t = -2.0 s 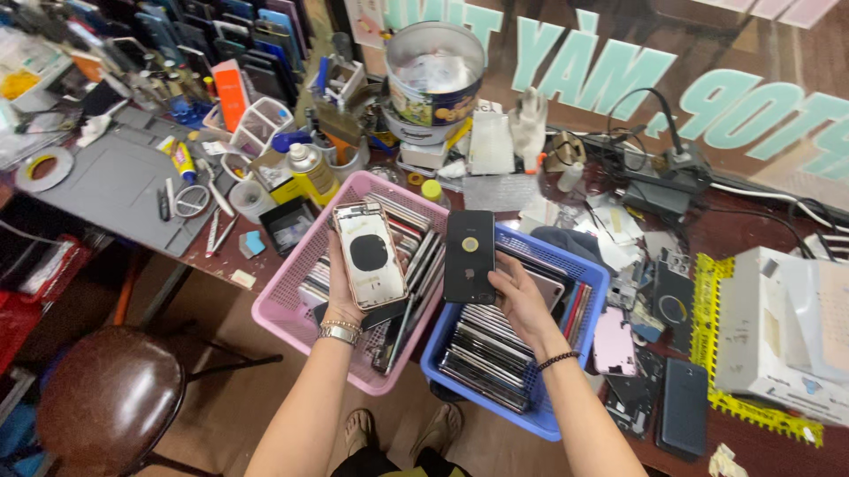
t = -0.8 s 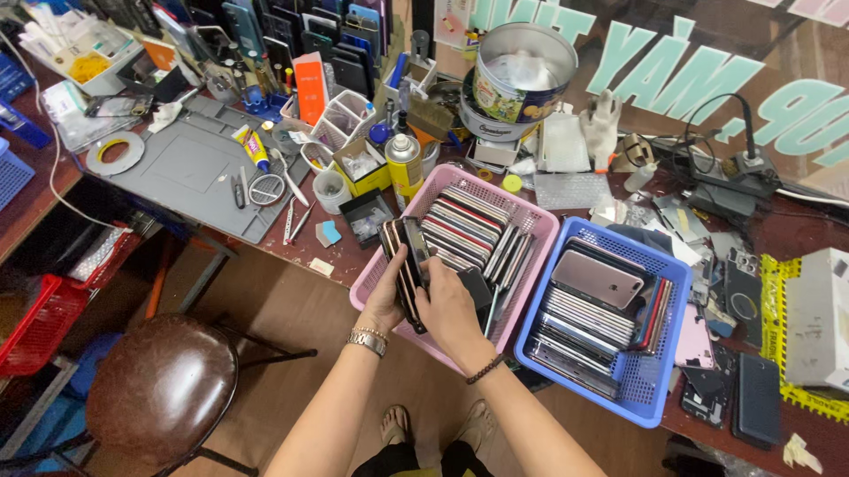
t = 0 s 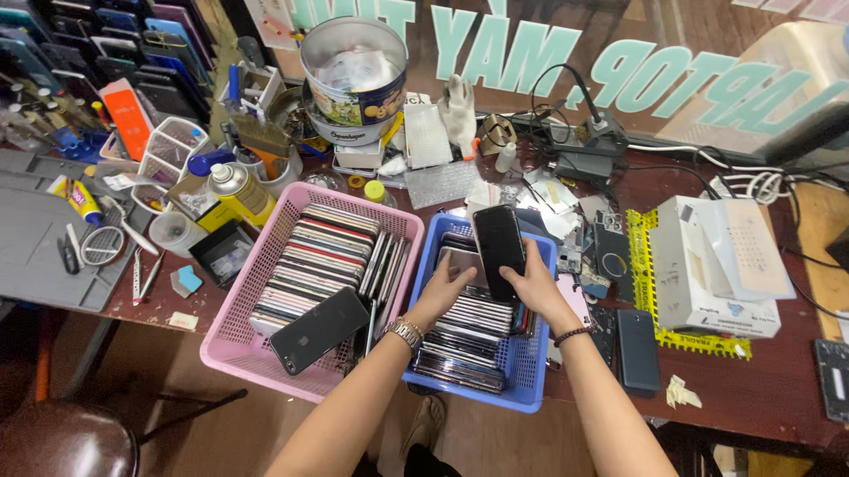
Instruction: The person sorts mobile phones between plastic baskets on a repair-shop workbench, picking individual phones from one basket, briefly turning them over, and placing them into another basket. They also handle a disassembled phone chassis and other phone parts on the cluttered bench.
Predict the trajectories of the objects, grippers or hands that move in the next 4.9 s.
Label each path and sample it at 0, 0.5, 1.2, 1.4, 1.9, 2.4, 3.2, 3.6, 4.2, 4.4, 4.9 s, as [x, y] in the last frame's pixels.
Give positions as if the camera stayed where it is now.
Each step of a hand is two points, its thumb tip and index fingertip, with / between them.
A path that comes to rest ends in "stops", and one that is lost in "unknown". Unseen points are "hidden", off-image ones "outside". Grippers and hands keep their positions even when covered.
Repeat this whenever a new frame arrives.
small stack of phone housings with black phone: [500, 249] [480, 256] [369, 288] [304, 327] [290, 348] [286, 349] stops
black iPhone back housing: [318, 330] [318, 330] [280, 277] [243, 280] [239, 296] [268, 310] [308, 333] hidden hidden hidden hidden
stack of housings with dark green iPhone back: [478, 314] [478, 314] [478, 314] [478, 314] [478, 314] [478, 314] [478, 314] [478, 314] [478, 314] [460, 289] [472, 281]
left hand: [474, 269]/[449, 251] [424, 264]/[421, 257] [269, 272]/[281, 256] [206, 272]/[247, 257] [200, 289]/[251, 269] [233, 293]/[250, 287] [293, 302]/[290, 275] [353, 287]/[343, 260] [459, 359]/[458, 316] [457, 351]/[455, 316] [442, 316]/[437, 307]
right hand: [499, 268]/[513, 238] [495, 273]/[495, 239] [392, 300]/[397, 259] [347, 337]/[339, 298] [338, 353]/[313, 316] [337, 355]/[312, 316] [331, 357]/[316, 337] [382, 314]/[380, 294] [481, 305]/[483, 271] [471, 318]/[478, 268] [470, 301]/[475, 267]

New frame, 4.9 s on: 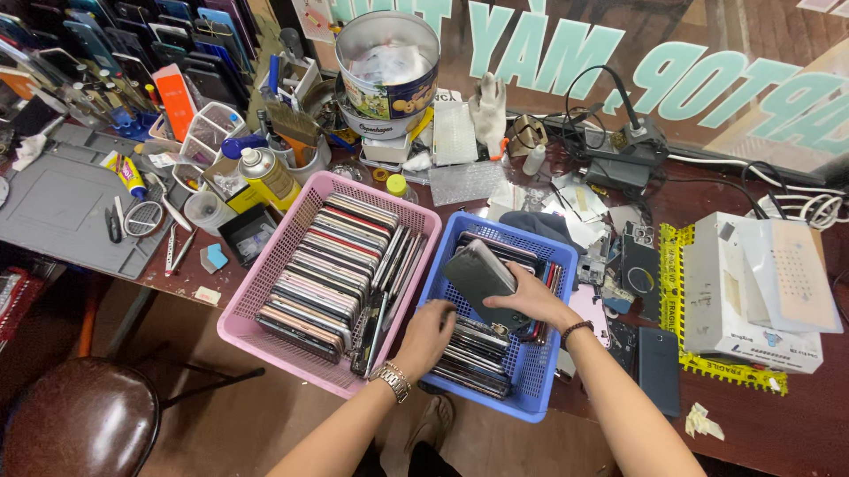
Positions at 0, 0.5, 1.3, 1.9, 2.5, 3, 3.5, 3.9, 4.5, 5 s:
stack of housings with dark green iPhone back: [486, 282] [476, 278] [448, 279] [395, 261] [339, 221] [330, 218] [318, 219] stops
stack of housings with rose gold iPhone back: [507, 257] [507, 257] [507, 257] [507, 257] [507, 257] [507, 257] [507, 257] [488, 270] [483, 272] [481, 282]
left hand: [456, 316]/[452, 307] [472, 274]/[476, 269] [427, 276]/[445, 273] [424, 262]/[431, 254] [347, 226]/[332, 212] [339, 228]/[334, 214] [432, 242]/[434, 231] [458, 291]/[461, 278] [451, 289]/[452, 277] [450, 284]/[452, 275]
right hand: [486, 304]/[495, 270] [464, 302]/[486, 265] [463, 298]/[476, 260] [405, 310]/[430, 253] [360, 250]/[386, 236] [359, 239]/[393, 221] [492, 238]/[500, 229] [485, 283]/[500, 247] [475, 292]/[488, 247] [472, 305]/[489, 258]

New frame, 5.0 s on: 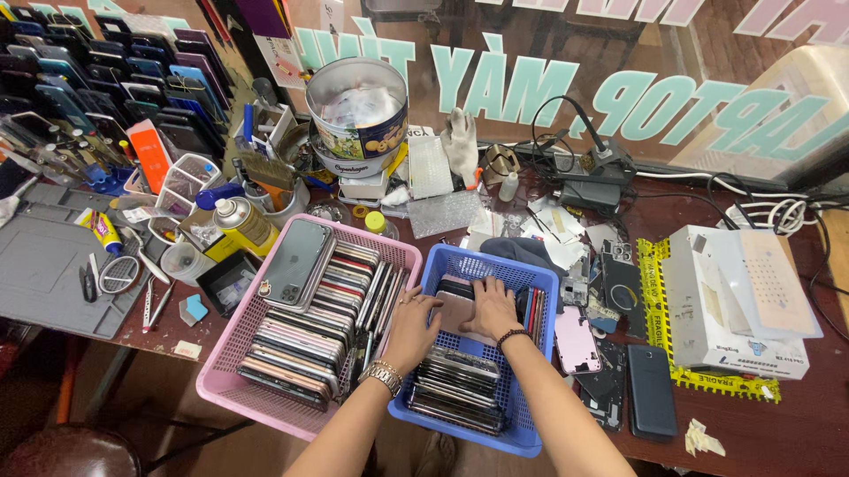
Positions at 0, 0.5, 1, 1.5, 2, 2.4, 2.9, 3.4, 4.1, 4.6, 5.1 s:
stack of housings with dark green iPhone back: [297, 262] [297, 262] [297, 262] [312, 251] [300, 242] [344, 273] [323, 266] stops
stack of housings with rose gold iPhone back: [468, 310] [470, 317] [470, 287] [368, 278] [357, 281] hidden hidden hidden hidden hidden hidden
bunch of red and blue phone frames: [532, 315] [532, 315] [532, 315] [532, 315] [532, 315] [532, 315] [532, 315] [528, 308] [466, 322] [470, 302] [466, 278]
left hand: [438, 315]/[439, 305] [442, 315]/[446, 305] [388, 281]/[391, 270] [353, 285]/[316, 241] [348, 276]/[309, 231] [366, 280]/[349, 242] [368, 283]/[355, 245] [463, 323]/[466, 295] [456, 296]/[473, 295] [469, 289]/[477, 291] [451, 317]/[445, 300]
right hand: [463, 333]/[476, 284] [468, 338]/[479, 292] [481, 308]/[496, 284] [379, 270]/[417, 253] [384, 265]/[408, 249] [409, 288]/[422, 270] [420, 271]/[448, 251] [529, 330]/[542, 308] [467, 329]/[468, 299] [469, 328]/[478, 298] [487, 288]/[469, 266]

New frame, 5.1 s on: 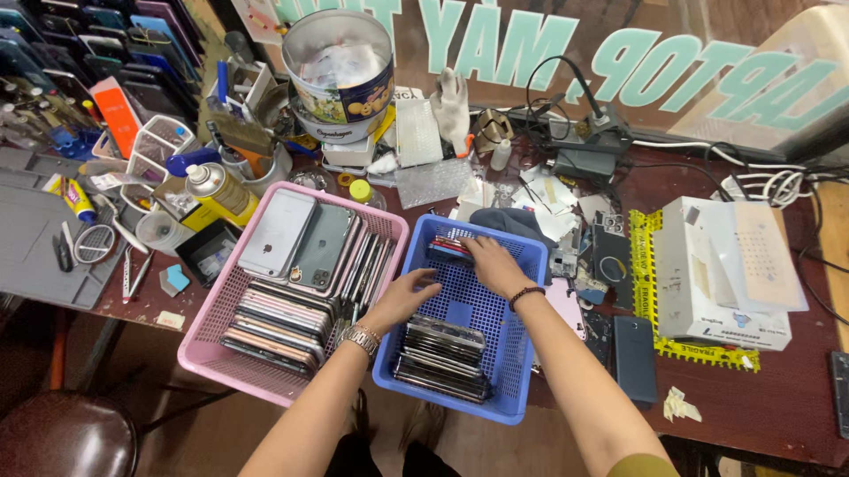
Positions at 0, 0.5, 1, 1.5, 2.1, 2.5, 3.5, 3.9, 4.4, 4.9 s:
bunch of red and blue phone frames: [455, 249] [468, 249] [477, 251] stops
stack of black and white iPhone housings: [446, 334] [452, 339] [453, 313] [454, 275] [459, 278] [439, 277] [297, 315] [297, 310] [280, 308] [274, 305]
stack of housings with gold iPhone back: [442, 358] [442, 358] [442, 358] [442, 358] [442, 358] [442, 358] [442, 358] [442, 358] [442, 358] [456, 339]
left hand: [440, 288]/[435, 271] [435, 340]/[441, 326] [439, 291]/[442, 271] [482, 273]/[469, 264] [444, 270]/[454, 260] [457, 272]/[447, 255] [287, 271]/[288, 266] [288, 286]/[287, 280] [296, 286]/[295, 280] [412, 296]/[413, 288]
right hand: [477, 260]/[460, 237] [469, 288]/[470, 256] [468, 324]/[471, 304] [464, 303]/[478, 291] [503, 281]/[491, 269] [452, 299]/[460, 276] [328, 315]/[338, 296] [338, 301]/[339, 282] [322, 321]/[319, 284] [487, 360]/[482, 324]

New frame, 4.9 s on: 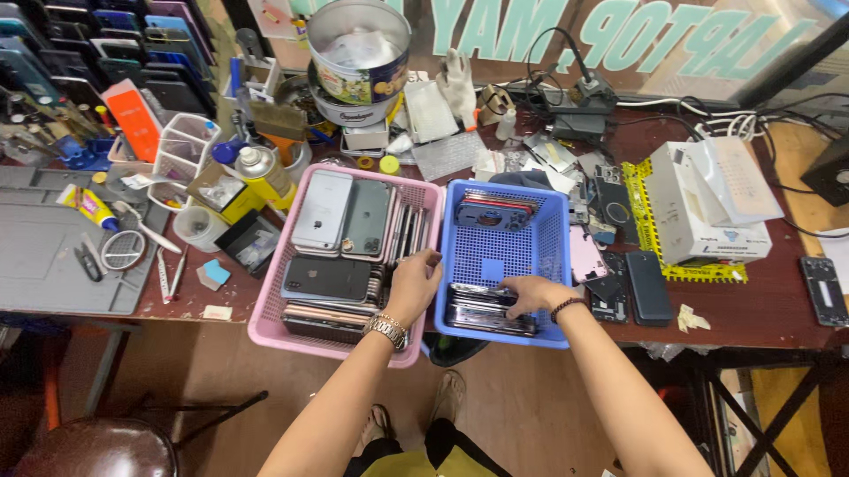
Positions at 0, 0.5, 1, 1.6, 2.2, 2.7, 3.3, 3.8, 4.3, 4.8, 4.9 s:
stack of housings with gold iPhone back: [484, 299] [486, 301] [483, 288] [474, 252] [468, 250] [429, 249] [425, 233] [472, 290] [457, 299] [422, 291] [419, 286]
mint green iPhone housing: hidden hidden hidden hidden hidden hidden [406, 316] [415, 309] [397, 298] [378, 247] [377, 251]
left hand: [441, 264]/[439, 257] [458, 309]/[466, 289] [465, 281]/[464, 257] [479, 241]/[466, 234] [444, 242]/[452, 238] [424, 229]/[440, 238] [453, 227]/[422, 211] [431, 309]/[421, 303] [401, 295]/[389, 294] [366, 242]/[370, 245] [365, 244]/[369, 247]
right hand: [510, 319]/[499, 289] [495, 310]/[487, 295] [484, 308]/[484, 279] [468, 276]/[482, 259] [508, 248]/[494, 236] [435, 271]/[442, 247] [422, 266]/[450, 251] [465, 303]/[506, 295] [448, 313]/[482, 304] [412, 318]/[446, 304] [408, 313]/[439, 299]

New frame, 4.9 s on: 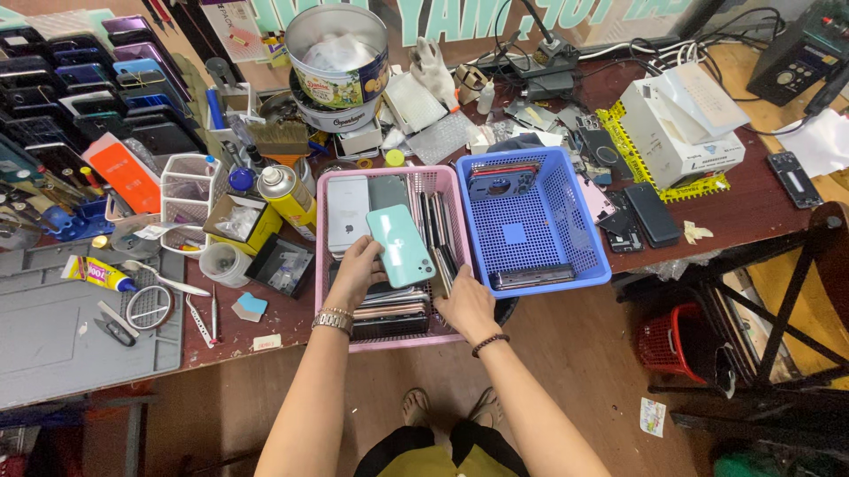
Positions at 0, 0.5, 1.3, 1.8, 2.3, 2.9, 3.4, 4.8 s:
stack of housings with gold iPhone back: [446, 269] [436, 276] [448, 283] [437, 289] stops
mint green iPhone housing: [401, 245] [393, 250] [393, 242] [407, 260] [464, 259] [437, 282] [429, 273] hidden
bunch of dark bare phone chassis: [533, 277] [533, 277] [533, 277] [533, 277] [533, 277] [533, 277] [533, 277] [515, 259]
left hand: [380, 244]/[384, 246] [371, 251]/[380, 252] [374, 247]/[381, 238] [401, 258]/[399, 258] [425, 290]/[427, 280] [419, 288]/[421, 272] [407, 287]/[398, 253] [465, 276]/[472, 254]
right hand: [439, 299]/[464, 278] [429, 309]/[456, 269] [466, 280]/[472, 270] [450, 279]/[453, 273] [467, 263]/[475, 254] [440, 293]/[449, 272] [436, 294]/[438, 262] [509, 282]/[505, 264]

